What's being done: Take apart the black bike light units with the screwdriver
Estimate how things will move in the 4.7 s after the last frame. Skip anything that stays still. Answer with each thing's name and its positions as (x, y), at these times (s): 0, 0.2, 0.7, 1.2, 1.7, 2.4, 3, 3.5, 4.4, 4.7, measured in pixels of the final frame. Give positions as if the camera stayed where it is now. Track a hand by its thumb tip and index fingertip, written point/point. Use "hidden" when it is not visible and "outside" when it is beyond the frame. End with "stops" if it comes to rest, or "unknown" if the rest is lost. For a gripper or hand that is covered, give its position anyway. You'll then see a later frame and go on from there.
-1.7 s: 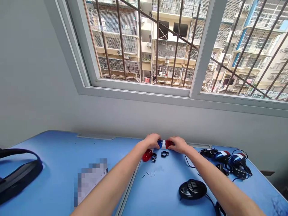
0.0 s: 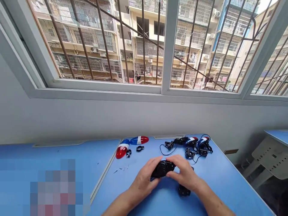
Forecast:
open black bike light base with wired switch: (162, 169) (162, 168) (163, 167) (164, 168) (166, 166) (162, 165) (159, 144) (159, 137) (163, 142) (166, 142)
left hand: (131, 175)/(139, 157) (132, 174)/(138, 160) (133, 175)/(138, 158) (136, 167)/(137, 158) (133, 177)/(140, 161) (132, 170)/(135, 160) (133, 148)/(133, 143) (135, 138)/(133, 139) (138, 143)/(137, 141) (141, 145)/(139, 141)
right hand: (143, 173)/(139, 160) (143, 172)/(139, 158) (143, 169)/(141, 159) (143, 160)/(146, 168) (144, 158)/(147, 167) (159, 195)/(152, 179) (153, 160)/(149, 150) (142, 135)/(141, 131) (146, 141)/(147, 139) (147, 141)/(147, 138)

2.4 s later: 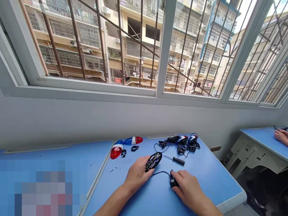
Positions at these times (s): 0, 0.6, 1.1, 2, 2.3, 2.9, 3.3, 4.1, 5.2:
open black bike light base with wired switch: (153, 161) (152, 142) (151, 134) (154, 139) (157, 138) (157, 139) (157, 141) stops
left hand: (126, 167)/(129, 158) (128, 147)/(128, 143) (129, 138)/(127, 139) (132, 143)/(130, 141) (135, 144)/(133, 141) (135, 144)/(135, 141) (134, 143)/(134, 139) (143, 150)/(147, 143) (144, 175)/(149, 174)
right hand: (152, 186)/(145, 174) (146, 157)/(143, 148) (136, 136)/(134, 132) (139, 141)/(140, 139) (140, 141)/(140, 138) (138, 141)/(140, 139) (138, 141)/(139, 138) (177, 142)/(174, 135) (171, 152)/(168, 150)

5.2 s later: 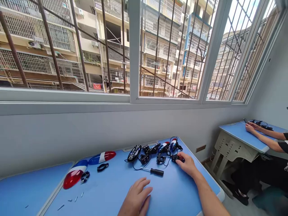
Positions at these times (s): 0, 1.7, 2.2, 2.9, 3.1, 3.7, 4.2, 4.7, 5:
black bike light with tricolor cover and wired switch: (174, 145) (179, 143) (188, 139) (199, 150) (197, 154) (153, 187) (134, 190) (130, 189) (132, 187)
left hand: (122, 195)/(129, 191) (124, 192)/(129, 192) (123, 190)/(130, 191) (123, 190)/(131, 184) (123, 190)/(130, 183) (119, 187)/(125, 172) (100, 191)/(107, 185) (98, 188)/(101, 193) (99, 191)/(101, 195)
right hand: (153, 159)/(151, 157) (153, 137)/(153, 138) (163, 134)/(163, 137) (173, 141)/(167, 142) (172, 144)/(165, 145) (127, 176)/(128, 183) (117, 196)/(122, 191) (113, 212)/(110, 184) (109, 213)/(102, 192)

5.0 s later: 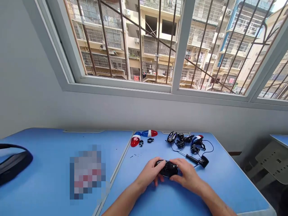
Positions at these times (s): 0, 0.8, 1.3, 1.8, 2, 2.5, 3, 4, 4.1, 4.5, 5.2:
black-handled screwdriver: (190, 158) (190, 158) (190, 158) (188, 157) (187, 157) (187, 151) (190, 146) (180, 155) (178, 156) (179, 156) (200, 136)
left hand: (143, 160)/(142, 163) (144, 179)/(146, 168) (144, 169)/(145, 163) (142, 171)/(145, 159) (142, 171)/(146, 158) (142, 171)/(147, 156) (143, 169)/(147, 157) (142, 160)/(147, 159) stops
right hand: (147, 178)/(142, 162) (153, 171)/(150, 157) (171, 146)/(169, 146) (168, 157)/(167, 157) (169, 160)/(167, 159) (165, 151)/(165, 153) (169, 141)/(169, 140) (153, 157)/(153, 150) (152, 159)/(150, 152) (150, 160)/(148, 153) (168, 134)/(170, 133)

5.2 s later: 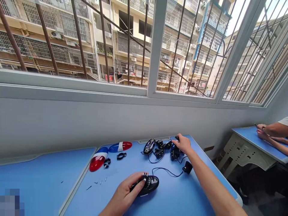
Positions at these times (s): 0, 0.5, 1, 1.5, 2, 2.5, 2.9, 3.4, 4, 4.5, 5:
open black bike light base with wired switch: (149, 146) (149, 146) (149, 146) (149, 146) (149, 146) (149, 148) (144, 152) (148, 150) (160, 144) (153, 145) (144, 149)
black-handled screwdriver: (177, 139) (181, 144) (179, 151) (170, 148) (159, 152) hidden hidden hidden (167, 147) hidden hidden
black bike light with tricolor cover and wired switch: (176, 146) (182, 152) (184, 150) (186, 149) stops
left hand: (121, 179)/(125, 175) (120, 179)/(124, 177) (121, 179)/(124, 176) (121, 179)/(125, 179) (121, 179)/(125, 182) (121, 179)/(125, 179) (122, 180)/(125, 180) (121, 181)/(125, 182) (122, 180)/(125, 183) stops
right hand: (149, 139)/(151, 138) (152, 143)/(154, 142) (149, 150)/(152, 148) (144, 151)/(143, 148) (135, 155)/(134, 153) (126, 156)/(121, 143) (122, 156)/(118, 153) (125, 155)/(120, 148) (135, 148)/(135, 138) (132, 150)/(128, 139) (124, 155)/(117, 150)

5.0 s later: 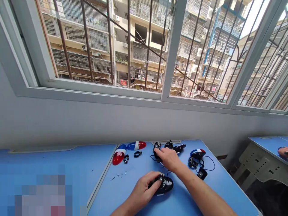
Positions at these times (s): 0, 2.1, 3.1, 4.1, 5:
open black bike light base with wired switch: (158, 151) (162, 151) (162, 151) (160, 164) (160, 177)
black bike light with tricolor cover and wired switch: (162, 185) hidden (185, 161) stops
black-handled screwdriver: hidden (201, 168) (191, 187) (191, 185) hidden
right hand: (136, 155)/(130, 149) (168, 155)/(164, 153) (156, 196)/(157, 176) (160, 184)/(157, 173) (140, 192)/(135, 175)

